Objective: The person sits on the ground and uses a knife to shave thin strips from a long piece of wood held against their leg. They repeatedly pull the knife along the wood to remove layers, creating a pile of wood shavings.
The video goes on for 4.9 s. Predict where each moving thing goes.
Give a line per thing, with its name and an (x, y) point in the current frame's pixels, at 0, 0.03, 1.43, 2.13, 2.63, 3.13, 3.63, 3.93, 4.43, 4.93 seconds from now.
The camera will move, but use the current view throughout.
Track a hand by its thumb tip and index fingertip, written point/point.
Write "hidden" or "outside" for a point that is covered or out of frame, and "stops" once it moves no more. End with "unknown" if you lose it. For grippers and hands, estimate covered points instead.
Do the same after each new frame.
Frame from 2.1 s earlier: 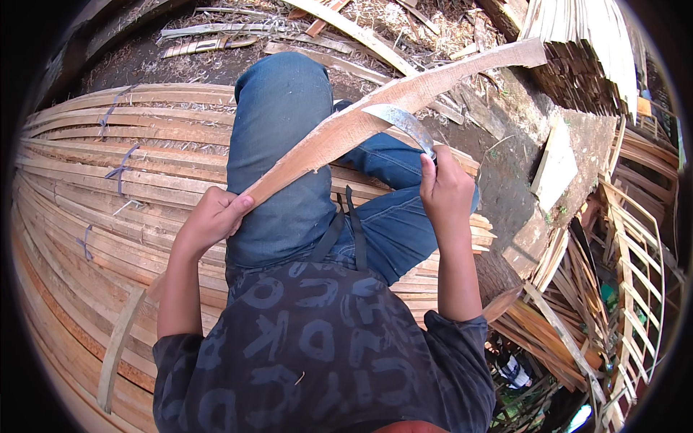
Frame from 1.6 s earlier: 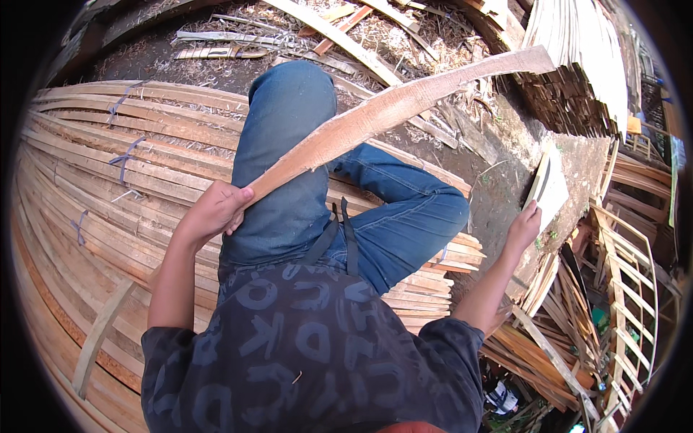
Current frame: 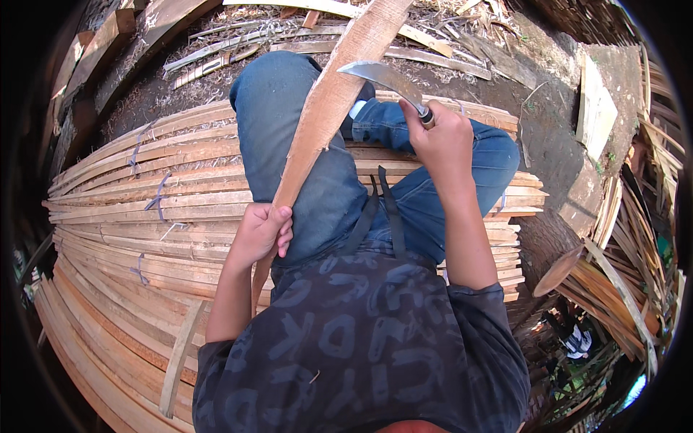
long carved wooden slat: (317, 124) (316, 123) (330, 120) (317, 116) (322, 122) (322, 110) (330, 112) (326, 114) (316, 102) (330, 119)
curved knife with dark handle: (394, 82) (390, 80) (432, 40) (406, 28) (394, 7) (393, 10) outside outside (497, 6) (451, 37)
left hand: (289, 204)/(282, 234) (289, 204)/(283, 234) (289, 223)/(285, 241) (294, 221)/(292, 240) (302, 214)/(301, 233) (299, 209)/(300, 230) (306, 207)/(308, 230) (306, 207)/(308, 230) (296, 214)/(297, 237) (275, 220)/(258, 235)
right hand: (404, 110)/(425, 124) (402, 108)/(423, 120) (453, 78)/(460, 81) (431, 62)/(438, 64) (423, 26)/(433, 25) (416, 35)/(427, 39) (433, 9)/(444, 10) (425, 17)/(433, 20) (503, 32)/(510, 40) (451, 54)/(456, 68)

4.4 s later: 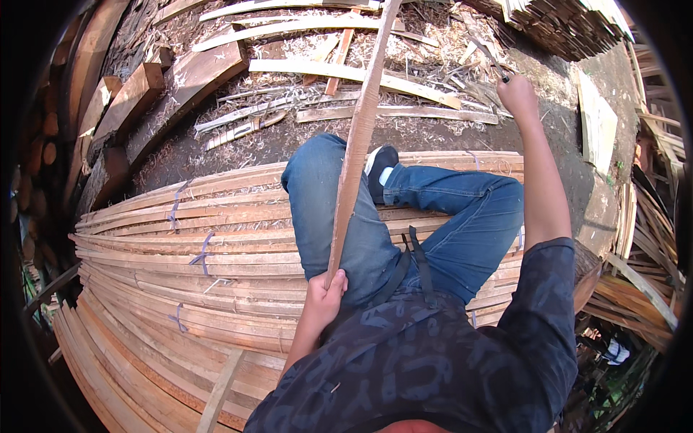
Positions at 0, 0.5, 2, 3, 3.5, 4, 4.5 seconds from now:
long carved wooden slat: (351, 175) (365, 191) (367, 189) (377, 185) (373, 182) (370, 173) (375, 179)
curved knife with dark handle: (491, 57) (456, 106) (416, 98) (478, 43) (530, 31) (461, 48) (523, 40)
left hand: (342, 272)/(342, 291) (326, 278)/(310, 290) (341, 267)/(332, 277) (339, 259)/(336, 269) (328, 257)/(329, 274) (328, 261)/(327, 275) (325, 264)/(326, 279)
right hand: (499, 82)/(506, 88) (458, 123)/(464, 134) (445, 103)/(452, 106) (493, 68)/(502, 70) (529, 55)/(536, 64) (491, 63)/(499, 64) (528, 65)/(533, 74)

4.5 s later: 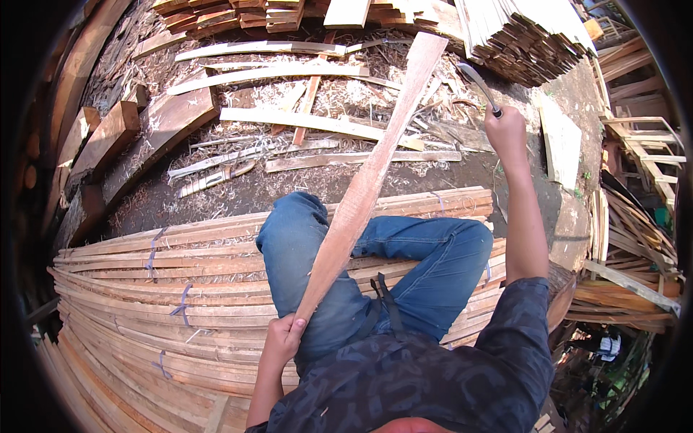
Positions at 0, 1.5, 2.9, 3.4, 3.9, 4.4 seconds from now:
long carved wooden slat: (342, 235) (339, 238) (347, 294) (322, 281) (320, 278) (321, 274)
curved knife with dark handle: (482, 84) (434, 76) (407, 220) (391, 231) (389, 189) (475, 130)
left hand: (301, 317)/(303, 330) (297, 322)/(294, 339) (334, 300)/(319, 293) (308, 285)/(302, 302) (307, 280)/(302, 295) (305, 275)/(304, 289)
right hand: (487, 109)/(491, 116) (463, 101)/(470, 104) (366, 262)/(361, 256) (387, 248)/(393, 252) (413, 197)/(415, 190) (463, 152)/(473, 161)

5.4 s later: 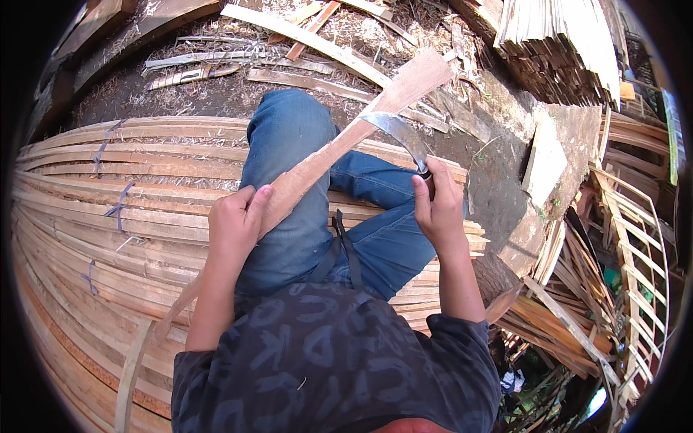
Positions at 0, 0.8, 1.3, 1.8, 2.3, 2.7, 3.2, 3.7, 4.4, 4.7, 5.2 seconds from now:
long carved wooden slat: (284, 195) (278, 187) (279, 186) (279, 184) (279, 181) (278, 182) (262, 183) (272, 183) stops
curved knife with dark handle: (405, 134) (438, 114) (563, 108) (423, 84) (517, 110) (497, 60) (434, 114) (443, 82) (427, 88) (556, 88) (377, 157)
left hand: (266, 185)/(251, 211) (259, 176)/(249, 204) (256, 176)/(245, 206) (263, 169)/(252, 200) (259, 167)/(251, 200) (260, 168)/(253, 204) (251, 168)/(248, 201) (255, 168)/(257, 204) stops
right hand: (420, 171)/(427, 157) (456, 147)/(461, 138) (547, 132)/(546, 130) (443, 111)/(450, 100) (515, 145)/(513, 143) (497, 97)/(500, 103) (442, 149)/(445, 148) (457, 112)/(470, 121) (447, 125)/(458, 131) (541, 107)/(537, 118) (374, 190)/(371, 195)

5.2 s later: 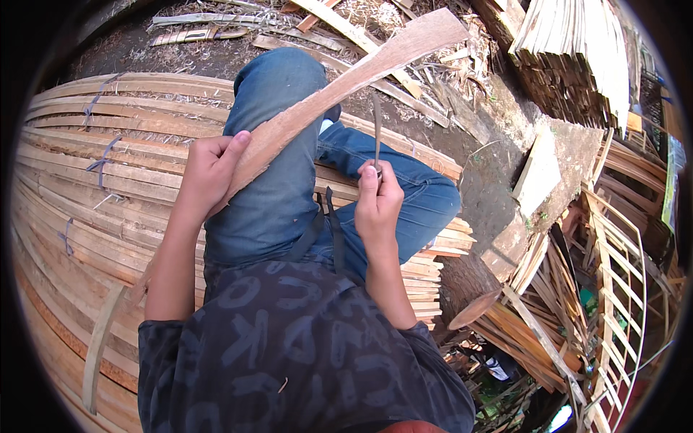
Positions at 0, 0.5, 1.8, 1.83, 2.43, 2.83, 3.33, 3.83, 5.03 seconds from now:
long carved wooden slat: (260, 152) (260, 148) (282, 145) (282, 144) (277, 141) (272, 146) (266, 137) (251, 146) (247, 174)
curved knife with dark handle: (378, 132) (356, 107) (401, 101) (405, 100) (375, 94) (589, 169) (368, 149) (385, 142) (380, 125)
left hand: (245, 133)/(235, 167) (250, 131)/(239, 162) (273, 126)/(256, 155) (273, 126)/(256, 155) (264, 130)/(247, 157) (256, 131)/(241, 159) (257, 141)/(228, 165) (236, 138)/(222, 155) (248, 197)/(215, 187)
right hand: (371, 165)/(367, 171) (378, 145)/(388, 133) (422, 133)/(431, 119) (425, 134)/(435, 119) (399, 132)/(409, 120) (569, 191)/(569, 191) (367, 175)/(354, 180) (375, 168)/(363, 173) (388, 167)/(393, 164)

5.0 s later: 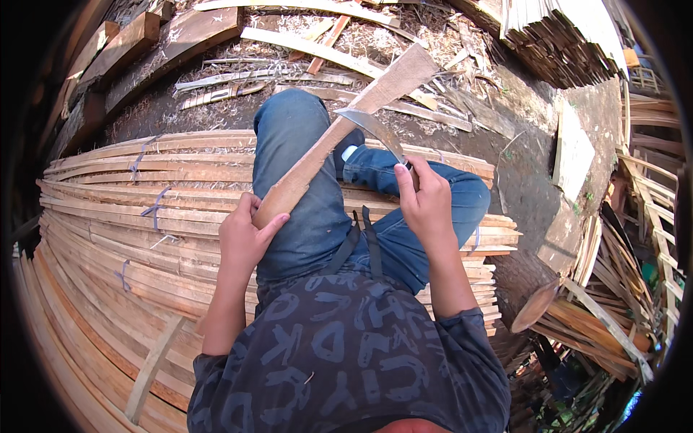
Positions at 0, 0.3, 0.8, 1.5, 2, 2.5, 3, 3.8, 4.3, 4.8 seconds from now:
long carved wooden slat: (284, 197) (286, 201) (301, 195) (304, 195) (303, 191) stops
curved knife with dark handle: (383, 133) (372, 115) (404, 106) (417, 91) (418, 93) (410, 94) (504, 82) (407, 98) (400, 99) (414, 83)
left hand: (287, 216)/(258, 211) (293, 214)/(263, 214) (292, 197)/(275, 208) (296, 198)/(278, 209) (295, 194)/(278, 207) stops
right hand: (399, 167)/(404, 165) (396, 143)/(411, 140) (432, 131)/(444, 127) (454, 121)/(470, 127) (442, 121)/(460, 127) (430, 121)/(452, 129) (509, 116)/(521, 118) (438, 132)/(440, 115) (429, 132)/(436, 121) (444, 113)/(454, 105)

